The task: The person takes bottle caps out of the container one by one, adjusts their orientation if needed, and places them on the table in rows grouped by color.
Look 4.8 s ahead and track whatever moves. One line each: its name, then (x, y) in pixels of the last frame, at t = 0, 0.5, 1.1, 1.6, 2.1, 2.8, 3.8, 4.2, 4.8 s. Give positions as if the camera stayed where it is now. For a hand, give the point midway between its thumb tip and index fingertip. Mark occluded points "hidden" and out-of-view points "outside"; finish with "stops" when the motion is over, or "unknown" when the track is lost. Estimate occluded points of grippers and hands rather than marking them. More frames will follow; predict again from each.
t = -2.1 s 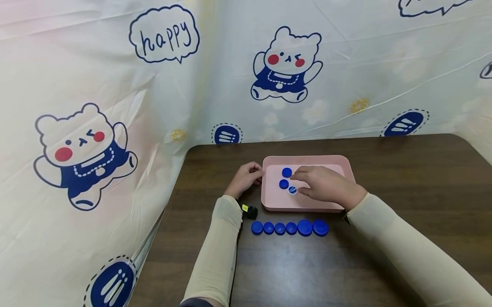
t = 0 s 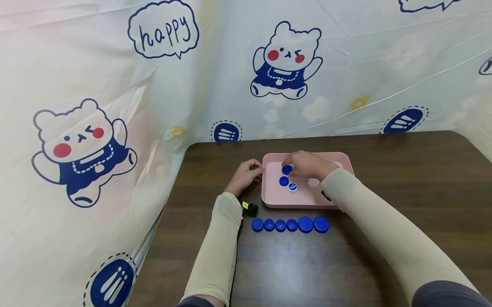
blue bottle cap: (287, 170) (287, 170) (286, 170) (286, 166) (286, 166) (291, 166) (294, 167) (296, 170) (299, 173)
right hand: (278, 171) (277, 173) (274, 173) (276, 169) (275, 169) (279, 168) (283, 169) (284, 174) (288, 176)

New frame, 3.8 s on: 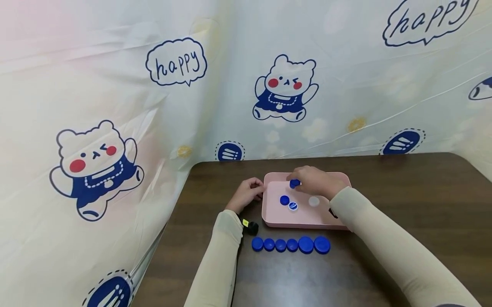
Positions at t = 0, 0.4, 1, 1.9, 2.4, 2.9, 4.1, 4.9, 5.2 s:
blue bottle cap: (294, 183) (296, 186) (299, 189) (309, 196) (317, 203) (321, 207) (329, 225) (335, 232) (336, 235)
right hand: (284, 186) (285, 190) (289, 192) (299, 201) (305, 207) (310, 212) (319, 228) (325, 235) (326, 238)

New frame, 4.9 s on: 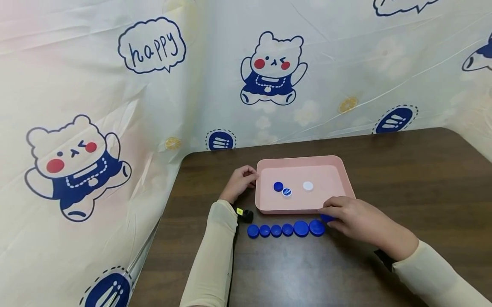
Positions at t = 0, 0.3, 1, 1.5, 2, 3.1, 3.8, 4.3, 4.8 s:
blue bottle cap: (327, 217) (328, 220) (330, 226) (331, 226) (332, 227) (332, 228) (330, 237) stops
right hand: (318, 221) (319, 223) (320, 227) (322, 228) (322, 229) (321, 230) (317, 229) (304, 209) (282, 189)

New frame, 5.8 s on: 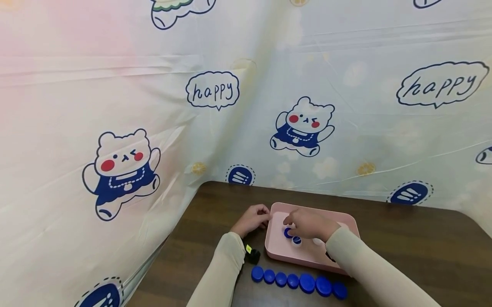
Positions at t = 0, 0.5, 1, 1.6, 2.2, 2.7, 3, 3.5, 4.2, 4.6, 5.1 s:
blue bottle cap: (288, 233) (288, 232) (289, 231) (292, 232) (295, 233) (302, 233) (309, 236) (317, 238) (329, 245) (335, 249) (343, 259)
right hand: (278, 231) (276, 237) (276, 237) (279, 236) (282, 236) (290, 237) (297, 239) (305, 241) (317, 250) (323, 254) (331, 265)

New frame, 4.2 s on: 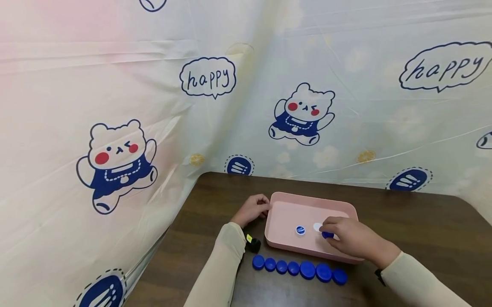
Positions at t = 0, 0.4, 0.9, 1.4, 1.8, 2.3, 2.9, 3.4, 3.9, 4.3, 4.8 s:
blue bottle cap: (327, 234) (333, 238) (342, 248) (347, 251) (352, 258) (358, 267) (358, 272) (355, 276) stops
right hand: (316, 239) (322, 243) (330, 253) (336, 256) (342, 261) (346, 269) (346, 275) (344, 278) (342, 277) (341, 278) (344, 266)

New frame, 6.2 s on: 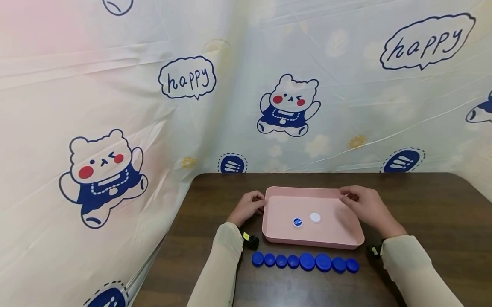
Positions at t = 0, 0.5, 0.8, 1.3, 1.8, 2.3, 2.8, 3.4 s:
left hand: (259, 202) (259, 202) (259, 202) (259, 202) (257, 199) (273, 203) (288, 221) (293, 223)
right hand: (333, 195) (340, 186) (342, 189) (340, 195) stops

